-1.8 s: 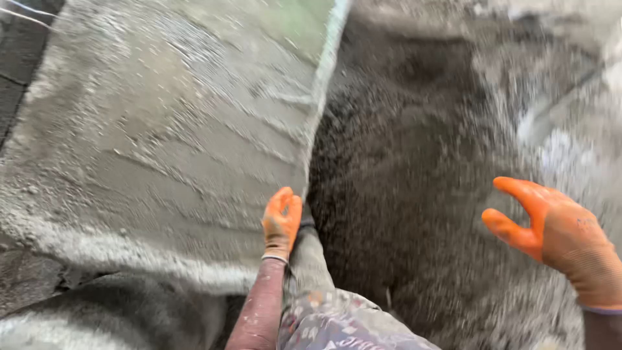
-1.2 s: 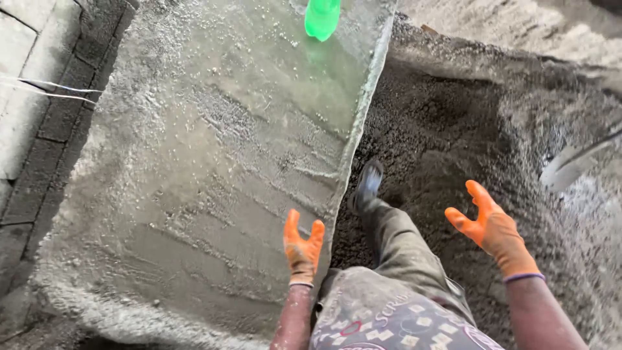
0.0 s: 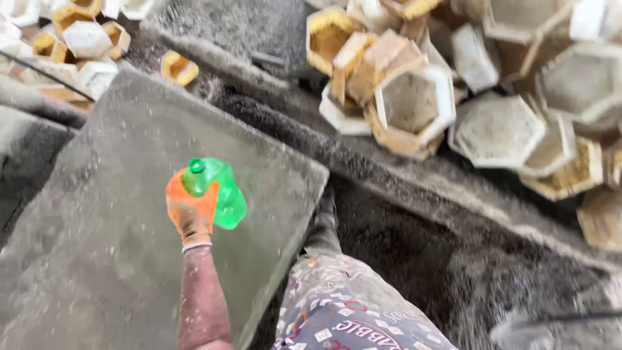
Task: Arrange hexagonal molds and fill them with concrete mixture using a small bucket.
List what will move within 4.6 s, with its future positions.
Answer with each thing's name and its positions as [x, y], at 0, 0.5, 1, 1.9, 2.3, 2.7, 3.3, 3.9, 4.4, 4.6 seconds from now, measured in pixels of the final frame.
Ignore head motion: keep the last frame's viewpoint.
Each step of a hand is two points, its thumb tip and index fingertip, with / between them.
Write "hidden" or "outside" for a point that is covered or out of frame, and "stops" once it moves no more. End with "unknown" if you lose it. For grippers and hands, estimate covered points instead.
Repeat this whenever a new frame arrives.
green plastic bottle: [218, 192] [263, 2] outside [289, 13] [289, 13] [289, 13] [289, 13] [289, 13] hidden hidden
yellow hexagonal mold: [350, 64] [350, 64] [350, 64] [353, 54] [355, 48] [261, 144] [145, 311] outside [189, 331] outside
yellow hexagonal mold: [375, 64] [375, 64] [375, 64] [375, 65] [385, 53] [289, 135] [171, 306] outside [213, 302] [225, 308]
yellow hexagonal mold: [398, 66] [398, 66] [398, 66] [396, 75] [407, 61] [310, 118] [182, 305] [175, 298] stops
yellow hexagonal mold: [403, 136] [403, 136] [403, 136] [385, 137] [402, 135] [365, 161] [231, 222] [220, 224] stops
white hexagonal mold: [415, 104] [415, 104] [415, 104] [410, 112] [425, 104] [359, 122] [220, 189] [200, 153] [202, 169] [202, 169]
left hand: [215, 183]/[192, 170] outside outside [351, 65]/[333, 53] [351, 65]/[335, 54] [271, 164]/[251, 164] [185, 347]/outside outside outside outside
right hand: [421, 319]/[425, 310] [441, 235]/[449, 230] [434, 256]/[436, 259] [423, 128]/[426, 129] [440, 123]/[440, 114] [388, 117]/[381, 111] [242, 190]/[249, 189] [222, 169]/[232, 175] [192, 281]/[186, 267] [221, 280]/[210, 269]

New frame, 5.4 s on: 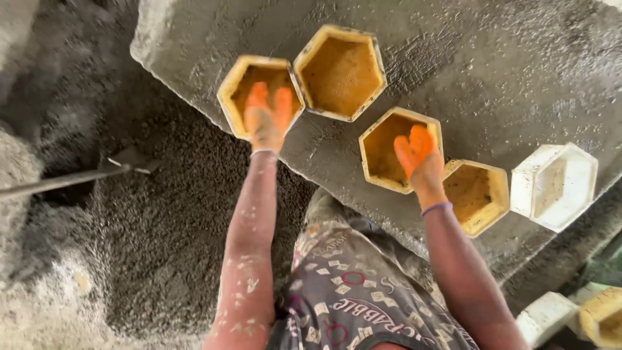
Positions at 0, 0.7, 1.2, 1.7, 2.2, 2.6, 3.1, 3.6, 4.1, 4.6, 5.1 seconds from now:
yellow hexagonal mold: [259, 97] [239, 65] [200, 41] [199, 39] [199, 53] stops
yellow hexagonal mold: [340, 73] [318, 82] [277, 74] [265, 91] [274, 91] [269, 92] [266, 87] [263, 98] stops
yellow hexagonal mold: [398, 150] [388, 153] [326, 139] stops
yellow hexagonal mold: [470, 196] [470, 196] [470, 196] [477, 197] [473, 197] [420, 190] [388, 184] stops
white hexagonal mold: [554, 186] [554, 186] [554, 186] [554, 186] [554, 186] [554, 186] [554, 186] [470, 223] [476, 234] [474, 242] [450, 227]
white hexagonal mold: [546, 319] [546, 319] [546, 319] [546, 319] [546, 319] [546, 319] [546, 319] [546, 319] [546, 319] [535, 287] [505, 268]
left hand: [262, 90]/[263, 81] [278, 88]/[268, 75] [237, 76]/[229, 60] [229, 82]/[222, 57] [264, 78]/[246, 57] [307, 120]/[297, 106] [310, 119]/[298, 99] [371, 171]/[362, 144] [365, 169]/[359, 151] [447, 232]/[441, 213] [427, 215]/[424, 197]
right hand: [402, 143]/[414, 129] [348, 158]/[351, 147] [309, 144]/[309, 125] [431, 178]/[446, 163] [422, 190]/[434, 185] [376, 182]/[384, 182] [504, 165]/[522, 167] [436, 203]/[434, 204] [546, 278]/[564, 279] [524, 288]/[521, 297] [486, 265]/[487, 261]

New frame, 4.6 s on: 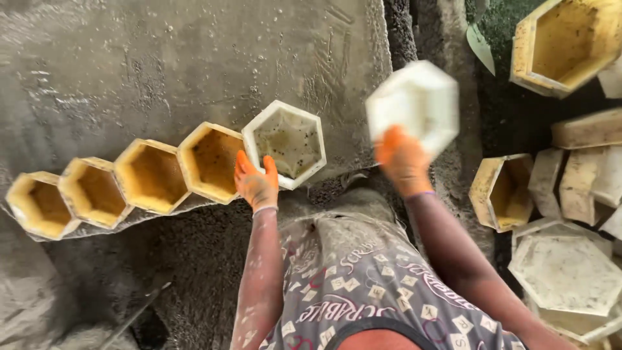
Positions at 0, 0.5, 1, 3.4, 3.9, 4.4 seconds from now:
white hexagonal mold: [413, 112] [360, 127] [366, 138] stops
yellow hexagonal mold: [566, 41] [566, 41] [566, 41] hidden hidden [494, 62]
left hand: [266, 156]/[240, 150] [255, 156]/[240, 146] [295, 168]/[277, 160] [338, 174]/[328, 162] [329, 190]/[320, 180] [329, 193]/[319, 183]
right hand: [382, 129]/[391, 139] [321, 148]/[325, 143] [510, 82]/[525, 74] unknown

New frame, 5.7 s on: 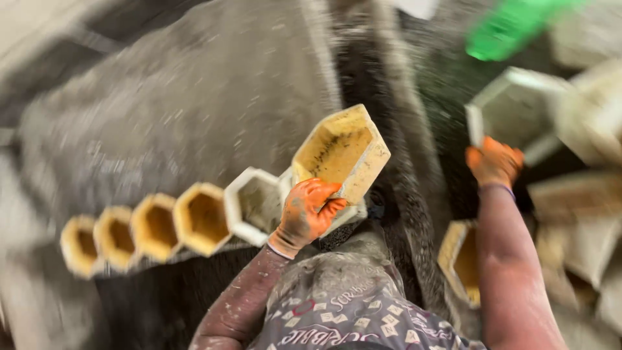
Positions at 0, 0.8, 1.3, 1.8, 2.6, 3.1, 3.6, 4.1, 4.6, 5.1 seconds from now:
yellow hexagonal mold: [340, 156] [209, 146] [213, 152] stops
white hexagonal mold: [520, 117] [281, 109] [286, 132] [273, 138] stops
yellow hexagonal mold: hidden hidden hidden [571, 145] [562, 180] [344, 192] [151, 204] [139, 167] [148, 168] [153, 167]
white hexagonal mold: hidden hidden hidden hidden outside [588, 103] [418, 71] [264, 41] [220, 70] [220, 79]
left hand: [344, 202]/[337, 188] [231, 169]/[230, 168] [222, 186]/[222, 184] [232, 186]/[227, 175] [443, 231]/[448, 184] [345, 232]/[335, 226] [189, 214]/[187, 220] [174, 157]/[175, 165] [189, 171]/[183, 169] [192, 171]/[186, 167]
right hand: [470, 152]/[481, 148] [269, 157]/[275, 155] [276, 180]/[281, 174] [262, 187]/[268, 176] [540, 225]/[536, 224] [527, 127]/[558, 127] unknown

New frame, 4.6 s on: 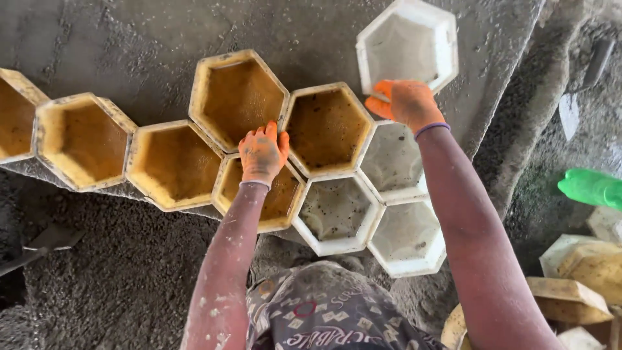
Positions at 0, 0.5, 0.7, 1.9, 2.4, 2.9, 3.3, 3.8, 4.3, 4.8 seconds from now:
yellow hexagonal mold: [239, 100] [237, 98] [237, 99] [237, 97] [225, 89] stops
white hexagonal mold: [407, 51] [396, 59] [397, 58] [394, 64] [383, 59] stops
yellow hexagonal mold: hidden hidden hidden hidden outside [572, 295] [527, 272] [507, 244] [300, 6] [300, 12]
yellow hexagonal mold: hidden hidden hidden hidden [574, 257] [574, 257] [574, 257] [560, 208] [535, 121] [471, 87]
left hand: [285, 132]/[273, 123] [283, 132]/[273, 121] [284, 134]/[275, 134] [283, 124]/[273, 129] [291, 135]/[272, 126] [524, 307]/[554, 295] [487, 288]/[481, 279] [485, 292]/[462, 298] [332, 66]/[319, 67] [331, 61]/[323, 66]
right hand: [373, 97]/[383, 89] [373, 107]/[377, 112] [372, 110]/[382, 116] [365, 117]/[373, 123] [477, 241]/[493, 230] [522, 274]/[518, 279] [600, 284]/[611, 283] [543, 272]/[539, 271] [503, 170]/[508, 161] [434, 126]/[439, 120]

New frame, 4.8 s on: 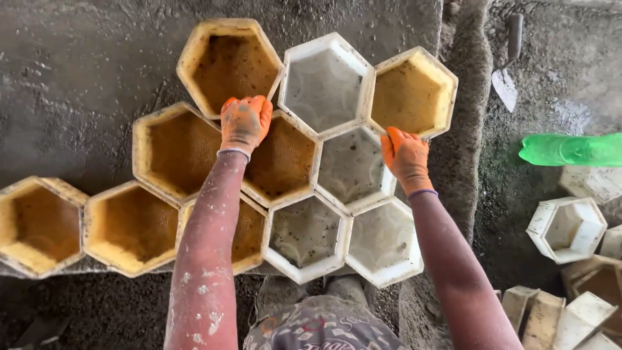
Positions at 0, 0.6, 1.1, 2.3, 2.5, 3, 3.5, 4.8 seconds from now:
white hexagonal mold: [567, 229] [567, 229] [567, 229] [376, 12] [378, 24] stops
yellow hexagonal mold: [483, 324] [483, 324] [483, 324] [483, 324] [483, 324] [483, 324] [464, 323] [68, 132]
white hexagonal mold: [582, 328] [582, 328] [582, 328] [582, 328] [582, 328] [582, 328] [582, 328] [433, 174]
left hand: [268, 103]/[262, 109] [286, 113]/[275, 113] [364, 236]/[360, 222] [276, 269]/[273, 256] [287, 261]/[285, 246] [394, 282]/[396, 270] outside [80, 161]/[71, 156]
right hand: [385, 139]/[389, 131] [391, 159]/[405, 135] [555, 240]/[570, 243] [360, 55]/[366, 60] [379, 66]/[372, 63] [514, 305]/[522, 300] outside/[520, 347] [430, 260]/[427, 254]

